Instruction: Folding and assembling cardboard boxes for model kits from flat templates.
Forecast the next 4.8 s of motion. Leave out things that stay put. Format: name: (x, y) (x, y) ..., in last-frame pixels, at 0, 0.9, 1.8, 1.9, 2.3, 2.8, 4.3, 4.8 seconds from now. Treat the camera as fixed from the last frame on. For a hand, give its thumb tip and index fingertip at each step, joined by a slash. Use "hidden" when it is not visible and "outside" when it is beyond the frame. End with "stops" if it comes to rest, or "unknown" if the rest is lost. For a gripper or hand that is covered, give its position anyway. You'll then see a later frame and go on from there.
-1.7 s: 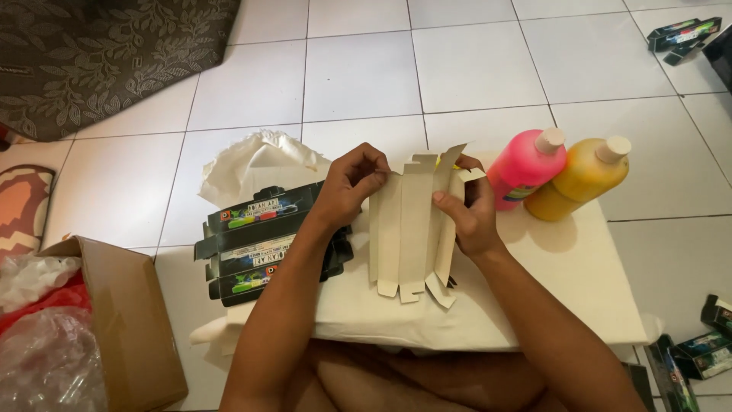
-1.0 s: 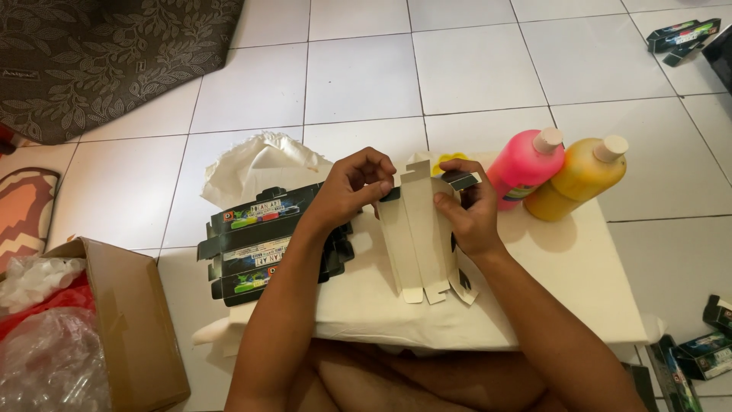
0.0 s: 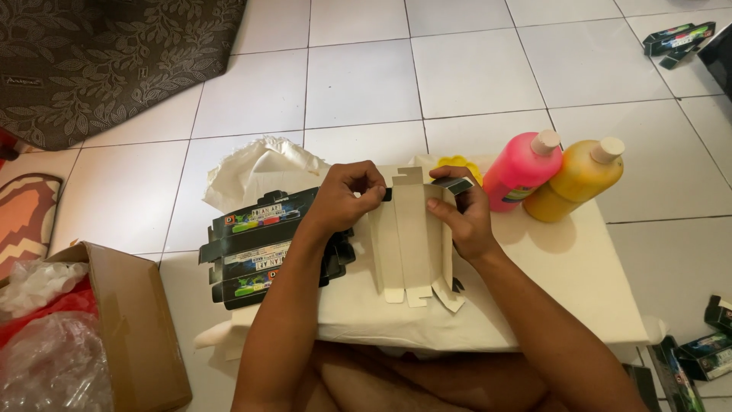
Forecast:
flat cardboard box template with cream inner side: (412, 238) (408, 244) (415, 247) (415, 255) (429, 295) (423, 295) (420, 291) (414, 294)
left hand: (383, 192)/(382, 192) (387, 194)/(389, 190) (383, 203)/(394, 180) (381, 208)/(393, 192) (397, 244)/(406, 232) (386, 239)/(386, 235) (384, 241)/(383, 226) (380, 245)/(390, 191)
right hand: (423, 206)/(431, 176) (421, 210)/(427, 186) (433, 204)/(453, 150) (436, 206)/(465, 148) (414, 240)/(407, 223) (401, 252)/(400, 240) (394, 239)/(395, 235) (391, 244)/(390, 237)

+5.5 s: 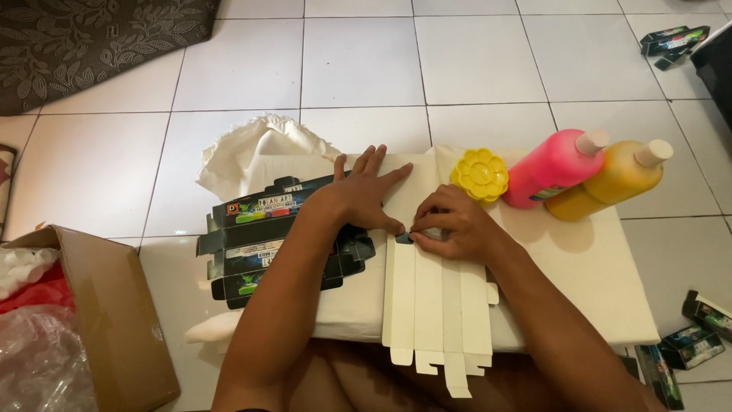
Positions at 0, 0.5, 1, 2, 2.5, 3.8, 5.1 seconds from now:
flat cardboard box template with cream inner side: (439, 295) (429, 292) stops
left hand: (403, 233)/(407, 169) (394, 231)/(405, 170) (395, 225)/(405, 172) (401, 233)/(407, 174) (396, 231)/(410, 176) (391, 228)/(410, 179) (391, 231)/(413, 183)
right hand: (412, 234)/(415, 231) (423, 227)/(416, 223) (427, 240)/(413, 235) (413, 256)/(407, 236) (412, 256)/(407, 236) (418, 251)/(408, 237) (413, 250)/(397, 234)

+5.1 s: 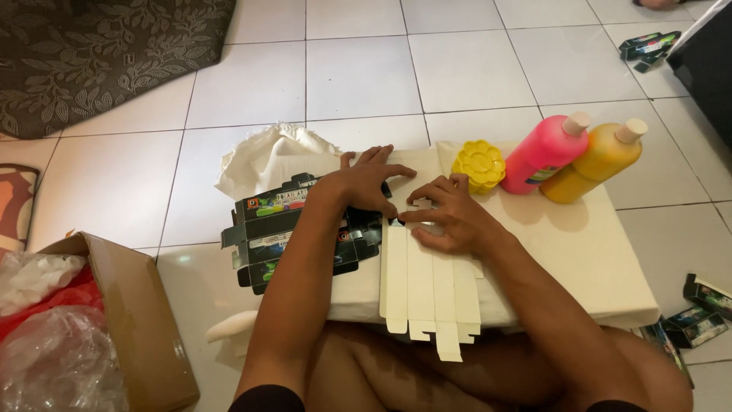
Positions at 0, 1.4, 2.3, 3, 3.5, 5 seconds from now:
flat cardboard box template with cream inner side: (430, 272) (433, 273) (437, 268) (433, 260) (439, 254) (431, 251)
left hand: (394, 217)/(412, 175) (393, 217)/(415, 175) (396, 213)/(412, 173) (396, 207)/(406, 169) (399, 207)/(407, 168) (409, 197)/(403, 168)
right hand: (415, 233)/(400, 220) (417, 233)/(407, 221) (410, 230)/(405, 219) (408, 218)/(407, 209) (416, 219)/(409, 209) (417, 217)/(418, 202)

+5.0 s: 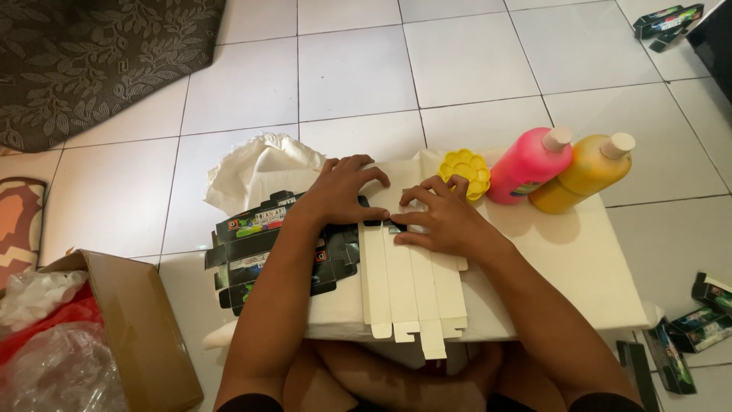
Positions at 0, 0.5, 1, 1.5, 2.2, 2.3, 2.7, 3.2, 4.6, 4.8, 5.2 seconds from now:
left hand: (388, 220)/(383, 187) (391, 221)/(380, 162) stops
right hand: (396, 241)/(398, 223) (398, 243)/(401, 225) (403, 243)/(404, 223) (397, 245)/(396, 221) (399, 244)/(400, 222) (396, 247)/(396, 224) (399, 243)/(401, 223) (403, 242)/(404, 223) (396, 248)/(395, 224) (400, 245)/(401, 222) (409, 224)/(403, 196)

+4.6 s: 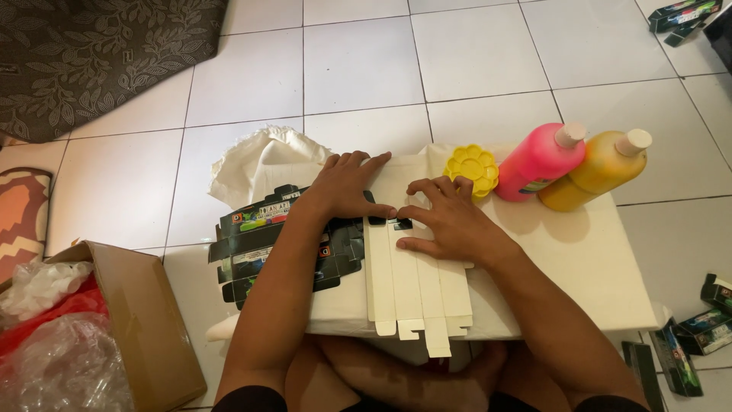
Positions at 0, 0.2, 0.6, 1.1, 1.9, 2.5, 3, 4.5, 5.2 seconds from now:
left hand: (397, 216)/(387, 156) (397, 216)/(386, 156) (398, 216)/(385, 155) (396, 215)/(385, 155) (412, 217)/(407, 163) (411, 213)/(403, 162) stops
right hand: (402, 244)/(402, 219) (406, 241)/(407, 217) (416, 219)/(411, 191) (427, 221)/(429, 215) (417, 227)/(420, 217) (425, 223)/(425, 213) stops

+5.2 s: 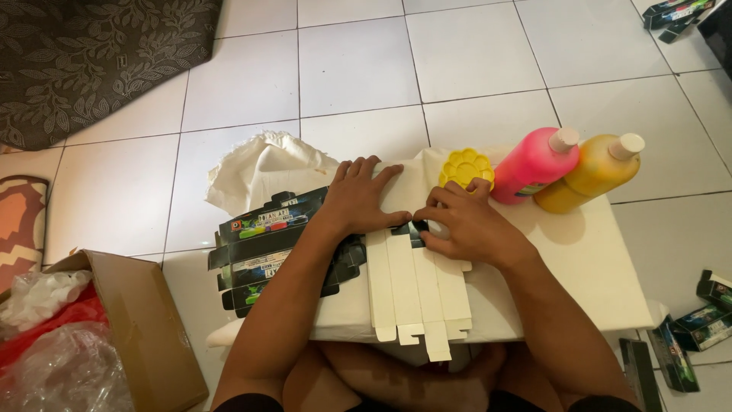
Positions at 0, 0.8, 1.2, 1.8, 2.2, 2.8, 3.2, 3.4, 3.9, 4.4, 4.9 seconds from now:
left hand: (411, 217)/(398, 168) (411, 215)/(400, 171) (409, 214)/(400, 171) (412, 220)/(405, 177) (416, 233)/(408, 178) (405, 209)/(398, 179) (398, 183)/(392, 177) (396, 175)/(390, 173) (412, 200)/(389, 176) (420, 207)/(398, 177) (423, 208)/(400, 177)
right hand: (423, 235)/(422, 222) (418, 241)/(419, 221) (420, 239)/(425, 235) (421, 231)/(422, 224) (424, 229)/(424, 223) (422, 227)/(424, 220) (420, 228)/(422, 219) (419, 230)/(423, 222) (418, 232)/(425, 228) (422, 222)/(427, 213) (435, 221)/(425, 193)

